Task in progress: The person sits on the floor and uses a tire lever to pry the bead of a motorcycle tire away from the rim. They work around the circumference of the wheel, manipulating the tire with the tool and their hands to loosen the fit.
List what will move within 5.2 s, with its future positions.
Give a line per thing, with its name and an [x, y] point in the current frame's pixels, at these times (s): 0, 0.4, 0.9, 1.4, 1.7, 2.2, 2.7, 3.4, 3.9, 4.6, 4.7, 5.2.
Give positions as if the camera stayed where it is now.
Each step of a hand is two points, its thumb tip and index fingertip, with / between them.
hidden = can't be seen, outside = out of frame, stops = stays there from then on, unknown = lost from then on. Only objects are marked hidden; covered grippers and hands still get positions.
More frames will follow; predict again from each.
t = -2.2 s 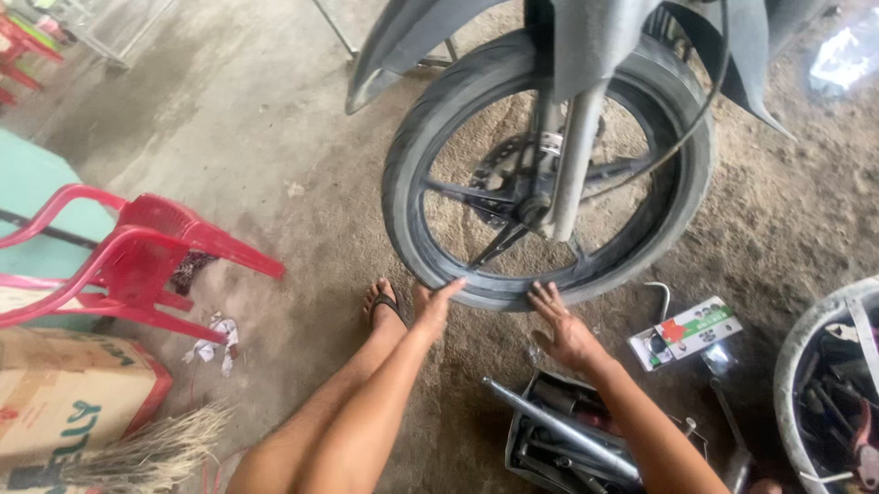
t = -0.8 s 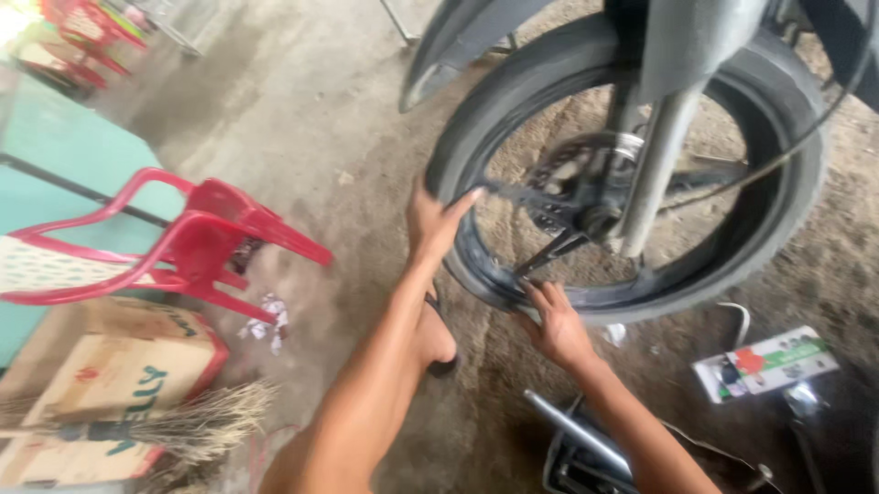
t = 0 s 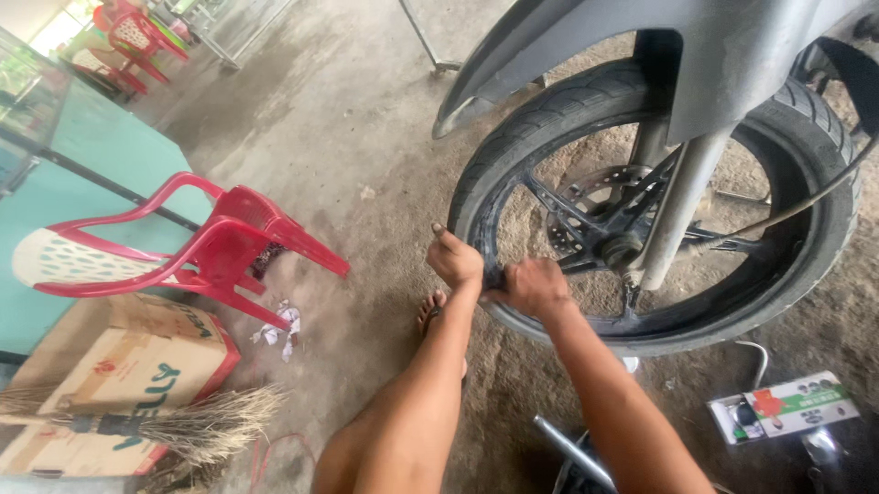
motorcycle front wheel with tire: [646, 213] [648, 212] [652, 205] [659, 211] [651, 205] [663, 207] [635, 214] [635, 208] [635, 211] [631, 204] [626, 204] [613, 201]
curved metal tire lever: [761, 366] [761, 366] [761, 366] [761, 366] [761, 366] [761, 366] [761, 366] [761, 366] [729, 365] [524, 306] [507, 290] [490, 277]
white, green and red printed package: [783, 408] [783, 408] [783, 408] [783, 408] [783, 408] [783, 408] [783, 408] [809, 427] [786, 445] stops
left hand: [432, 227]/[464, 242] [432, 202]/[460, 217] [439, 176]/[470, 209] [461, 148]/[473, 176] [444, 185]/[476, 211] [466, 183]/[465, 190] [486, 170]/[478, 189] [487, 166]/[478, 192] [485, 175]/[482, 184] [492, 174]/[477, 189] [491, 171]/[478, 186] [490, 167]/[479, 179]
right hand: [483, 302]/[516, 288] [472, 286]/[505, 277] [498, 167]/[516, 185] [502, 166]/[532, 186] [518, 140]/[542, 159] [529, 141]/[551, 155] [598, 360]/[606, 362] [753, 394]/[773, 401] [732, 373]/[722, 379] [536, 311]/[525, 289] [521, 290]/[514, 278] [497, 283]/[497, 278]

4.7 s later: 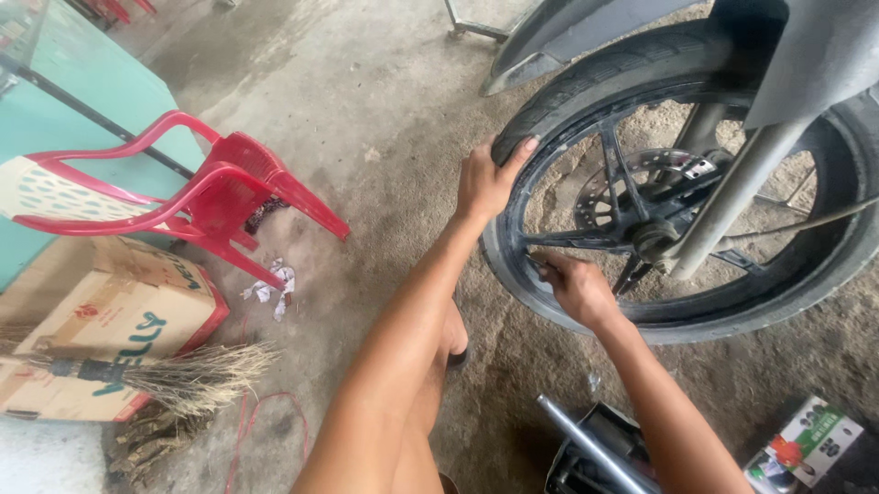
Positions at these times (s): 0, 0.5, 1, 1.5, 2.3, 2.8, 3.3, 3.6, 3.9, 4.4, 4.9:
curved metal tire lever: [545, 269] [525, 250] [502, 267] [498, 279] [509, 280] [541, 256] [545, 261] [550, 288] [559, 304] hidden hidden
left hand: [540, 141]/[517, 156] [542, 136]/[520, 149] [536, 147]/[515, 157] [527, 146]/[503, 159] [529, 153]/[510, 167] [544, 140]/[516, 154] [533, 140]/[506, 144] [538, 260]/[545, 257] [537, 291]/[555, 281] [548, 298]/[579, 288] [534, 315]/[586, 303]
right hand: [543, 270]/[537, 257] [519, 260]/[519, 256] [502, 270]/[497, 281] [491, 290]/[491, 299] [495, 306]/[507, 295] [532, 270]/[532, 266] [543, 279]/[544, 266] [526, 308]/[545, 290] [526, 313]/[548, 296] [544, 323]/[553, 316] [564, 332]/[570, 330]

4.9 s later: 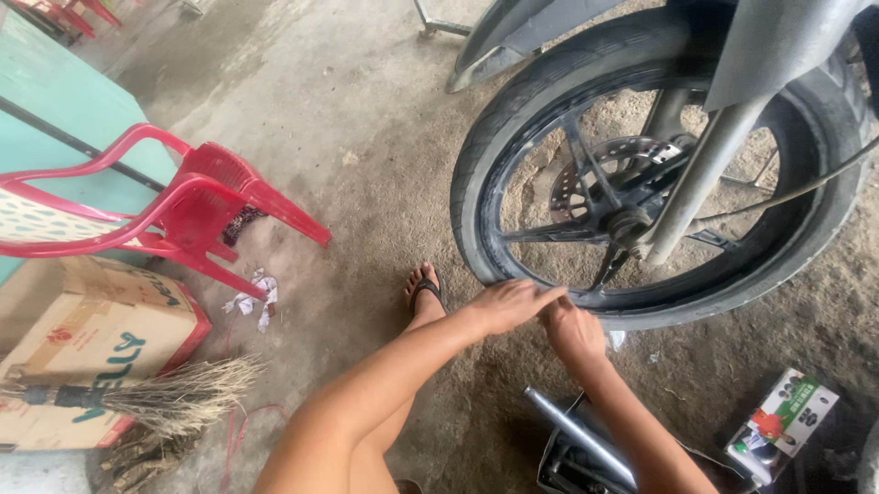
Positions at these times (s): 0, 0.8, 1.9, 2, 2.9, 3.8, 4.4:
curved metal tire lever: hidden [557, 288] [495, 287] [489, 284] [508, 276] [506, 257] [488, 273]
left hand: [517, 306]/[568, 291] [496, 309]/[460, 308] [502, 251]/[490, 227] [501, 239]/[483, 216] [495, 147]/[475, 176] [476, 196]/[476, 207] [481, 191]/[478, 214]
right hand: [548, 321]/[554, 319] [551, 295]/[548, 287] [489, 290]/[484, 299] [484, 287]/[477, 298] [502, 293]/[505, 284] [507, 261]/[500, 260] [483, 281]/[482, 294]

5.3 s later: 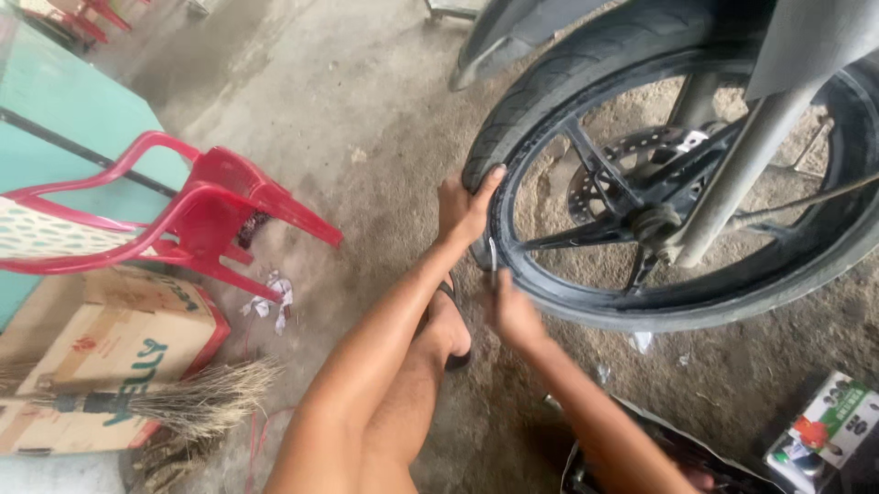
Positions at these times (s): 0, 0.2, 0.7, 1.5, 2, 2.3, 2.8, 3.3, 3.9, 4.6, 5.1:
curved metal tire lever: [493, 266] [527, 270] [540, 259] [530, 266] [539, 262] [547, 261] [539, 264] [531, 268] [530, 269] [503, 283] [549, 281]
left hand: [500, 160]/[481, 189] [507, 156]/[488, 183] [508, 162]/[490, 174] [511, 158]/[492, 172] [509, 163]/[493, 172] [510, 171]/[493, 183] [517, 156]/[493, 166] [497, 202]/[471, 197] [490, 199]/[490, 216] [495, 187]/[488, 207] [484, 181]/[473, 175]
right hand: [481, 293]/[494, 280] [528, 300]/[529, 295] [523, 271]/[533, 274] [519, 282]/[526, 279] [531, 273]/[545, 275] [540, 268]/[551, 270] [511, 363]/[511, 337] [536, 274]/[535, 277] [521, 288]/[520, 266] [492, 306]/[502, 300] [547, 285]/[545, 271]

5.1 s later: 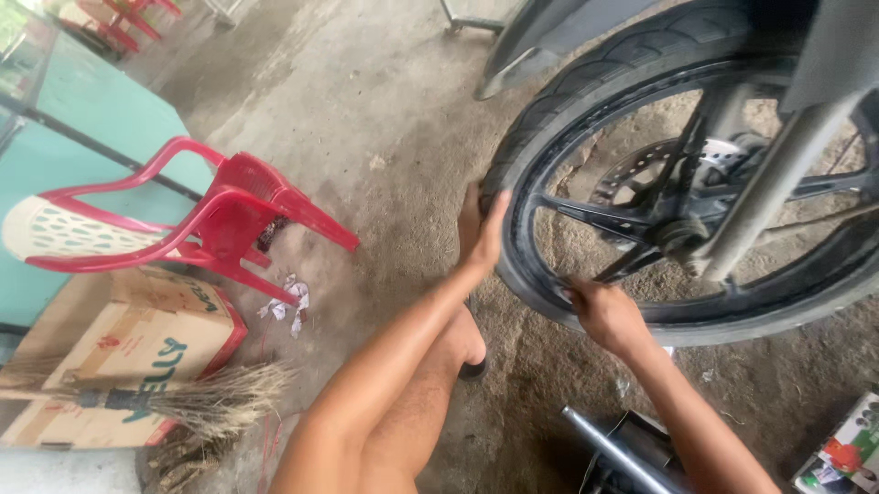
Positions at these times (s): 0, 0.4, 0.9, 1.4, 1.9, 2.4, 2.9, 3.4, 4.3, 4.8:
motorcycle front wheel with tire: [700, 181] [700, 182] [694, 182] [701, 181] [710, 181] [706, 186] [706, 181] [701, 181] [710, 176] [723, 176]
curved metal tire lever: [570, 292] [547, 279] [546, 281] [511, 290] [512, 287] [525, 304] [553, 282] [559, 281] [545, 313] [550, 315]
left hand: [508, 190]/[496, 184] [507, 215]/[508, 230] [510, 207]/[508, 225] [515, 200]/[506, 218] [510, 194]/[504, 202] [535, 161]/[511, 156] [500, 213]/[502, 212] [504, 211]/[506, 219] [534, 143]/[517, 155] [541, 125]/[518, 121]
right hand: [568, 296]/[566, 282] [546, 283]/[540, 283] [535, 292]/[534, 290] [491, 300]/[499, 302] [502, 311]/[511, 302] [528, 323]/[535, 312] [551, 292]/[550, 296] [556, 301]/[559, 307] [532, 336]/[547, 324] [535, 331]/[540, 339]

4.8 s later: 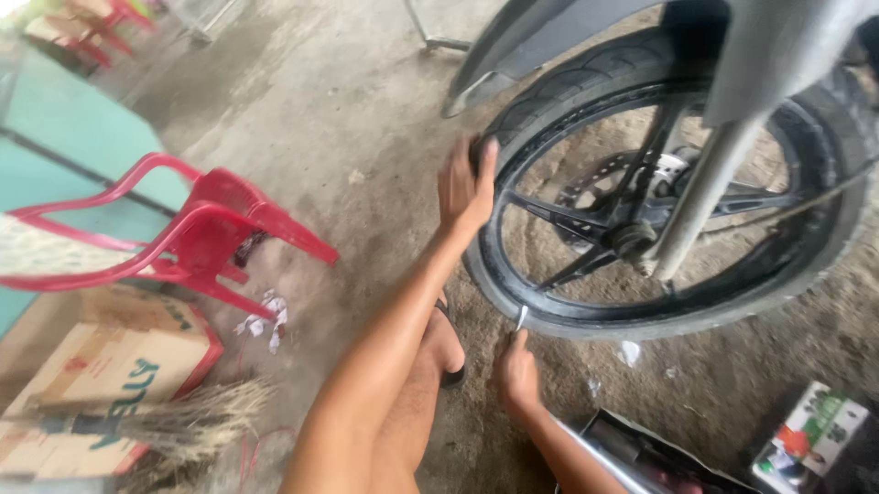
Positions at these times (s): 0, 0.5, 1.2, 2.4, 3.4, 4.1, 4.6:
curved metal tire lever: [521, 322] [571, 342] [651, 349] [480, 298] [521, 320] [535, 296] [545, 306]
left hand: [499, 146]/[480, 141] [504, 116]/[499, 153] [507, 101]/[508, 112] [443, 215]/[469, 238] stops
right hand: [507, 339]/[512, 347] [568, 366]/[573, 361] [652, 368]/[652, 369] [461, 313]/[466, 319] [522, 340]/[520, 323] [540, 298]/[535, 304] [539, 315]/[545, 326]

